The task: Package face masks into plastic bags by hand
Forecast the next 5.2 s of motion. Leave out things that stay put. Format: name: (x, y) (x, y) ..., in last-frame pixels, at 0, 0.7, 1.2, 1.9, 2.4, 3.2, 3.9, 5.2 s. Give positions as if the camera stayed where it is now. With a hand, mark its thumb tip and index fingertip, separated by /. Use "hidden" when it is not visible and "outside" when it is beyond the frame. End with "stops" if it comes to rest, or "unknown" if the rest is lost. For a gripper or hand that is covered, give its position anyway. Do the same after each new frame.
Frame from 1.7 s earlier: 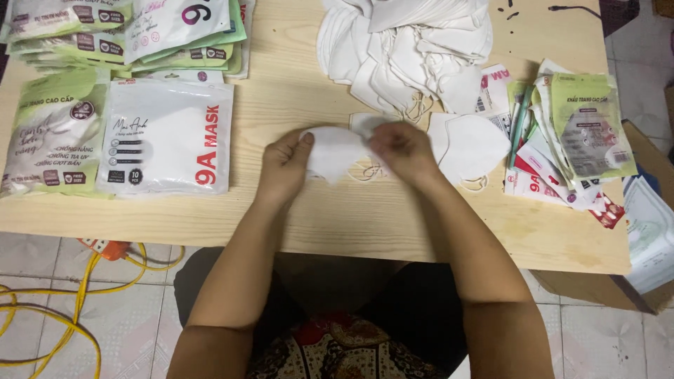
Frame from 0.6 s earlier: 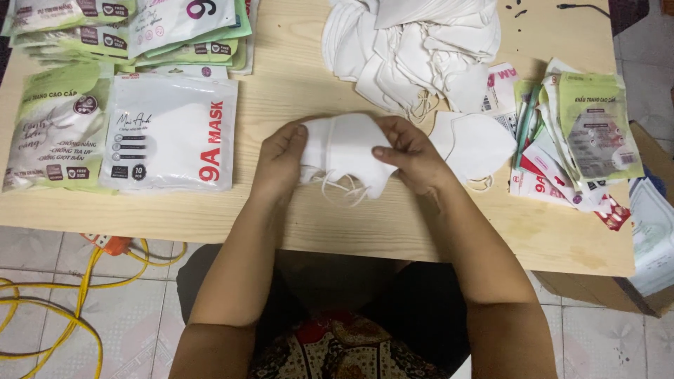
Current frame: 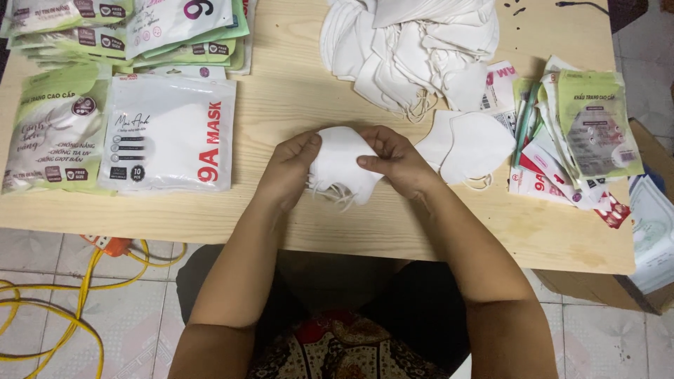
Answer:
stack of white face masks: (341, 163) (345, 172) (351, 182) (306, 134) (288, 126) (302, 139) (340, 172) (342, 182)
small bunch of white face masks: hidden hidden (392, 91) (386, 84) (359, 154) (363, 157) hidden hidden
left hand: (318, 134)/(333, 133) (331, 147)/(345, 151) (333, 144)/(345, 151) (277, 120)/(286, 111) (253, 114)/(260, 102) (280, 122)/(288, 110) (320, 141)/(337, 141) (337, 152)/(347, 152)
right hand: (355, 160)/(354, 134) (350, 159)/(356, 137) (363, 166)/(365, 159) (382, 103)/(396, 87) (345, 158)/(352, 151) (371, 142)/(372, 134) (358, 146)/(358, 136) (346, 157)/(349, 149)

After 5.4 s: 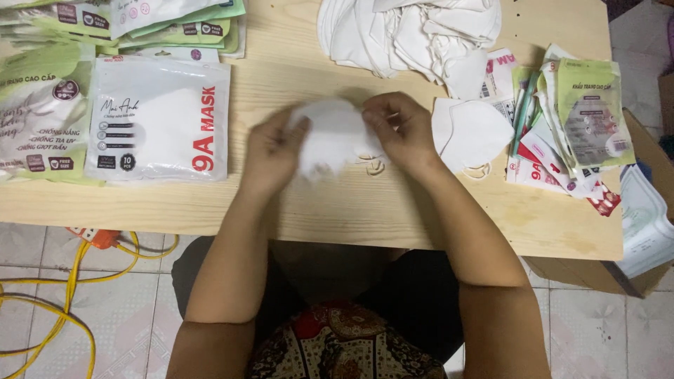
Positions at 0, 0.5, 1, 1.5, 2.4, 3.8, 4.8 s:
stack of white face masks: (329, 135) (296, 112) (299, 119) (338, 146) (343, 146) (307, 118) (297, 109)
small bunch of white face masks: (369, 137) (357, 137) (367, 129) (352, 143) hidden hidden hidden
white face mask: hidden hidden hidden hidden hidden (456, 73) (396, 112)
left hand: (304, 117)/(310, 104) (259, 99)/(262, 83) (271, 105)/(275, 89) (315, 121)/(323, 111) (327, 122)/(332, 115) (283, 112)/(280, 91) (271, 103)/(266, 84)
right hand: (367, 112)/(365, 105) (360, 144)/(369, 109) (371, 130)/(379, 106) (350, 138)/(363, 116) (351, 128)/(358, 123) (429, 94)/(468, 59) (427, 113)/(421, 96)

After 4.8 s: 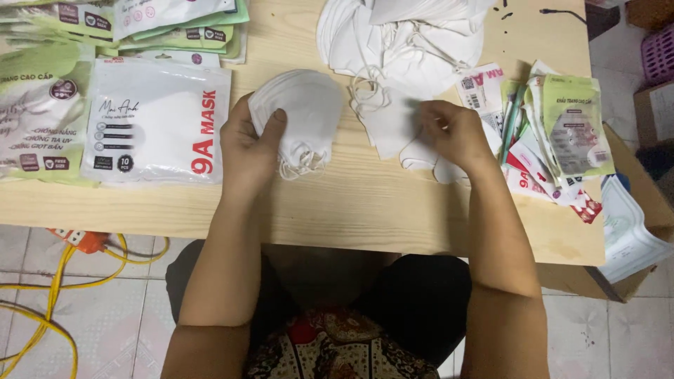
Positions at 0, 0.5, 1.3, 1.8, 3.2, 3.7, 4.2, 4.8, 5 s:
stack of white face masks: (300, 116) (311, 121) (313, 129) (346, 164) (328, 142) (332, 142) (323, 138) (332, 146) (346, 163)
white face mask: (394, 121) (391, 119) (390, 130) (359, 176) hidden hidden hidden hidden hidden
white face mask: hidden hidden (389, 101) (389, 101) (385, 111) (385, 110) (393, 112) (368, 187) (361, 176)
left hand: (276, 110)/(271, 91) (292, 119)/(287, 96) (296, 122)/(295, 99) (333, 142)/(342, 124) (309, 130)/(311, 109) (314, 134)/(315, 112) (302, 129)/(298, 104) (325, 135)/(330, 116) (332, 138)/(336, 120)
right hand: (424, 123)/(418, 107) (404, 126)/(429, 101) (413, 122)/(411, 112) (368, 145)/(363, 136) (404, 117)/(422, 100) (403, 118)/(419, 97) (418, 104)/(421, 93) (362, 163)/(359, 156) (356, 150)/(358, 145)

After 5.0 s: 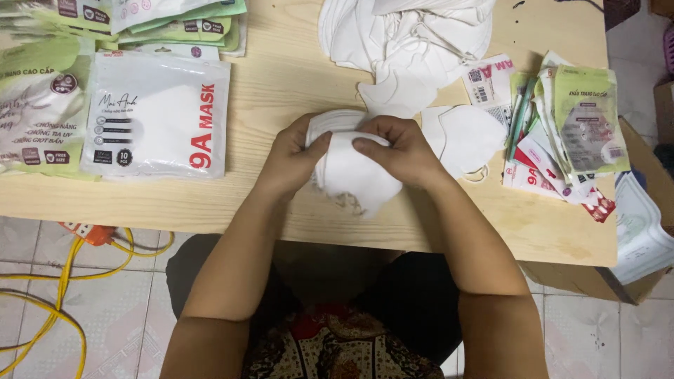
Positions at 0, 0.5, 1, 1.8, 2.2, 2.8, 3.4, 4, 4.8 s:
stack of white face masks: (345, 158) (342, 146) (332, 136) (330, 139) (343, 151) (332, 151) (340, 134) (341, 149) (349, 152)
white face mask: (396, 97) (396, 97) (393, 101) (366, 168) (358, 160) hidden hidden hidden hidden
left hand: (330, 133)/(335, 114) (327, 134)/(329, 109) (316, 127)/(315, 102) (319, 126)/(318, 100) (345, 141)/(335, 107) (314, 127)/(300, 94) (294, 105)/(305, 93) (295, 112)/(311, 95) (341, 118)/(351, 120)
right hand: (356, 144)/(358, 140) (384, 110)/(380, 109) (404, 112)/(435, 88) (378, 144)/(373, 136) (355, 139)/(356, 135) (351, 153)/(343, 120) (336, 171)/(352, 142) (335, 164)/(344, 136) (359, 138)/(350, 135)

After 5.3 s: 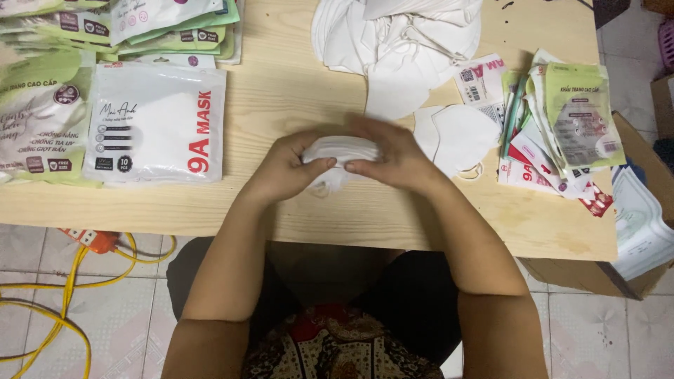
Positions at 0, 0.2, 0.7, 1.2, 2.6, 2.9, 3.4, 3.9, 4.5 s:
stack of white face masks: (340, 160) (345, 144) (325, 166) (323, 176) (326, 176) stops
left hand: (337, 163)/(337, 144) (328, 126)/(307, 99) (295, 116)/(319, 127) (298, 114)/(318, 137) (303, 112)/(324, 134) (303, 115)/(323, 132) stops
right hand: (346, 168)/(348, 126) (352, 150)/(357, 132) (317, 188)/(322, 163) (343, 173)/(336, 157) (346, 172)/(334, 160) (331, 180)/(328, 159) (342, 177)/(334, 158) (349, 169)/(342, 141) (345, 175)/(336, 151)

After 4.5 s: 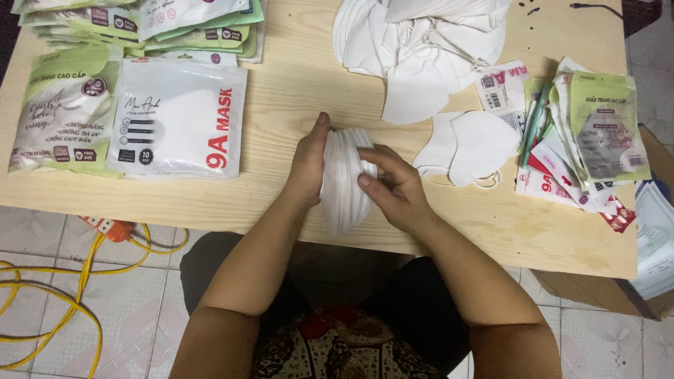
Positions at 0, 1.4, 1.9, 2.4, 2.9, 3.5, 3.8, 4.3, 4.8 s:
stack of white face masks: (347, 179) (347, 179) (348, 179) (349, 180) (355, 179) (352, 129) (254, 83) (222, 73) (240, 83)
green plastic mask bag: (607, 125) (607, 125) (607, 125) (607, 125) (607, 125) (607, 125) (615, 127) (595, 120) (408, 128)
left hand: (328, 112)/(346, 131) (327, 112)/(345, 133) (328, 114)/(345, 135) (330, 117)/(345, 138) (355, 133)/(348, 131) (375, 142)/(361, 138) (273, 108)/(267, 84) (240, 96)/(250, 86) (266, 92)/(263, 94)
right hand: (363, 177)/(356, 153) (365, 175)/(361, 149) (357, 179)/(355, 153) (359, 174)/(356, 147) (361, 170)/(370, 132) (414, 134)/(420, 111) (576, 151)/(591, 134) (589, 162)/(585, 157) (381, 133)/(391, 118)

